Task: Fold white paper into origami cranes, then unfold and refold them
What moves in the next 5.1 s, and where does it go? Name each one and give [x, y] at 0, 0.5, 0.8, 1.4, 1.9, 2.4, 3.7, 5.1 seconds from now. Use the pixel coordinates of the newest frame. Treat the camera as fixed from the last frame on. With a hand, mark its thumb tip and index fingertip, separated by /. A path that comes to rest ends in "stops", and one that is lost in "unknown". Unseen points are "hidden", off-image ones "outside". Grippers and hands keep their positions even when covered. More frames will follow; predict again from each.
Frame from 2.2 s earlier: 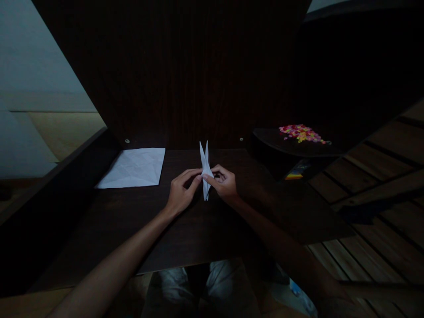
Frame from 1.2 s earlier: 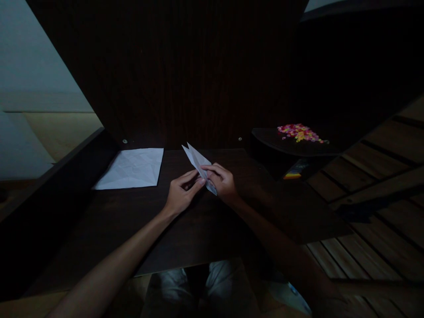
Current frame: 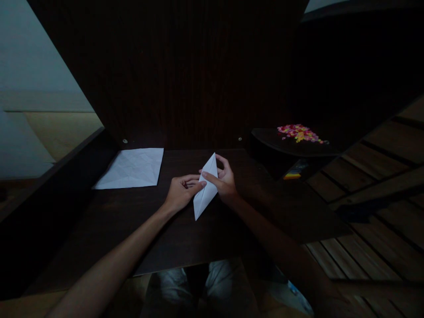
folded white origami paper: [207, 186] [214, 183] [213, 184] [208, 192] [197, 177] [195, 174] [200, 183] [191, 176]
left hand: [208, 185]/[205, 178] [211, 188]/[210, 185] [211, 188]/[209, 188] [212, 191]/[209, 196] [200, 176]/[201, 174] [198, 175]/[199, 172] [207, 184]/[206, 179] [196, 173]/[195, 172]
right hand: [202, 173]/[214, 156] [211, 166]/[224, 155] [211, 166]/[225, 155] [200, 178]/[209, 162] [210, 169]/[208, 173] [208, 172]/[205, 173] [200, 176]/[204, 178] [197, 181]/[197, 182]

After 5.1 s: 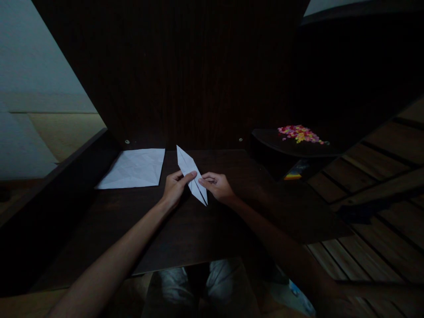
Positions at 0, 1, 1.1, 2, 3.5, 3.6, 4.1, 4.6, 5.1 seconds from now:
folded white origami paper: [192, 176] [188, 178] [187, 178] [200, 175] [200, 177] stops
left hand: [197, 173]/[196, 172] [186, 163]/[184, 163] [185, 163]/[184, 164] [201, 176]/[197, 173] [200, 177]/[193, 170] [200, 177]/[193, 172] [199, 176]/[197, 174] [197, 173]/[194, 178] [199, 175]/[198, 180]
right hand: [198, 181]/[198, 182] [197, 181]/[195, 187] [196, 182]/[197, 187] [204, 174]/[204, 178] [203, 175]/[210, 168] [203, 175]/[209, 170] stops

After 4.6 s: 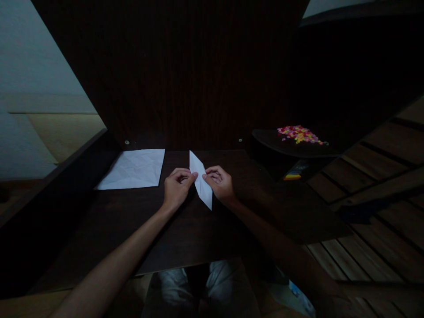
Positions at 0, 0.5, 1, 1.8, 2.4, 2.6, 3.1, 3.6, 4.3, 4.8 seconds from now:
folded white origami paper: [201, 180] [202, 178] [201, 176] [199, 171] [200, 171] [198, 169] [197, 172] [197, 173] [200, 188] [200, 193]
left hand: [197, 174]/[194, 178] [199, 176]/[198, 181] [201, 178]/[198, 180] [200, 176]/[199, 180] [200, 175]/[199, 177] [197, 174]/[196, 175] [199, 175]/[195, 174] [201, 177]/[196, 171] [206, 183]/[201, 175] [209, 189]/[204, 177]

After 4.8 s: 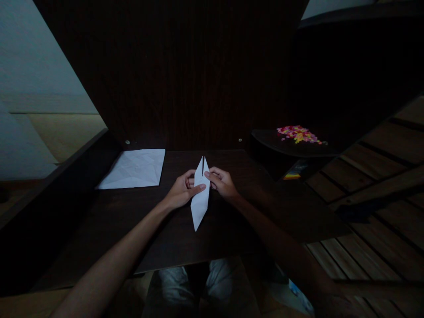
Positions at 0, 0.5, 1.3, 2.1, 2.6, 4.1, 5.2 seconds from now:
folded white origami paper: [200, 193] [201, 192] [199, 193] [205, 200] [204, 199] [197, 176] [190, 168]
left hand: [209, 188]/[204, 176] [209, 185]/[208, 180] [208, 184]/[205, 188] [209, 190]/[200, 176] [213, 193]/[212, 186] [200, 177]/[191, 173] [196, 176]/[189, 163]

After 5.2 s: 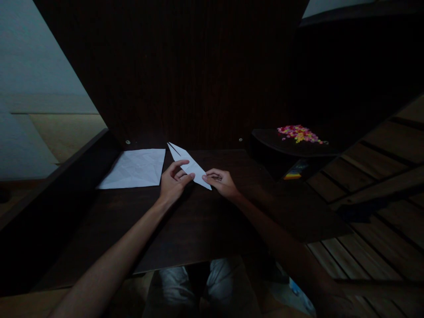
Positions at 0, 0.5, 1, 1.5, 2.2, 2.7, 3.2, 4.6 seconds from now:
folded white origami paper: [190, 168] [201, 178] stops
left hand: [197, 176]/[189, 163] [201, 178]/[200, 173] [197, 176]/[198, 174] [194, 178]/[197, 172] [196, 179]/[197, 172] [197, 179]/[197, 173] [200, 179]/[198, 174] [200, 175]/[199, 183]
right hand: [202, 178]/[204, 178] [206, 175]/[207, 172] [208, 173]/[205, 173] [210, 173]/[206, 172] [210, 176]/[205, 173] [210, 177]/[206, 173] [207, 176]/[206, 173] [205, 175]/[210, 168]

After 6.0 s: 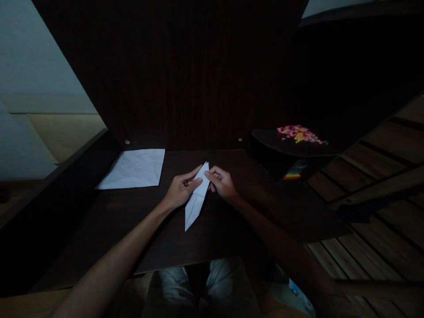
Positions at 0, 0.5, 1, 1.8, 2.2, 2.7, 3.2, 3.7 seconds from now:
folded white origami paper: [197, 196] [197, 199] [196, 201] [197, 178] [192, 188] [191, 190] [189, 192] [193, 183]
left hand: [204, 181]/[205, 168] [203, 180]/[205, 170] [206, 184]/[205, 173] [201, 181]/[205, 173] [199, 176]/[200, 179] [198, 179]/[197, 181] [198, 180]/[196, 182] [201, 181]/[200, 170]
right hand: [205, 172]/[208, 179] [205, 174]/[208, 183] [209, 173]/[210, 180] [204, 175]/[203, 178] [202, 177]/[202, 181] [200, 179]/[200, 183] [201, 179]/[203, 175] [203, 177]/[204, 175]

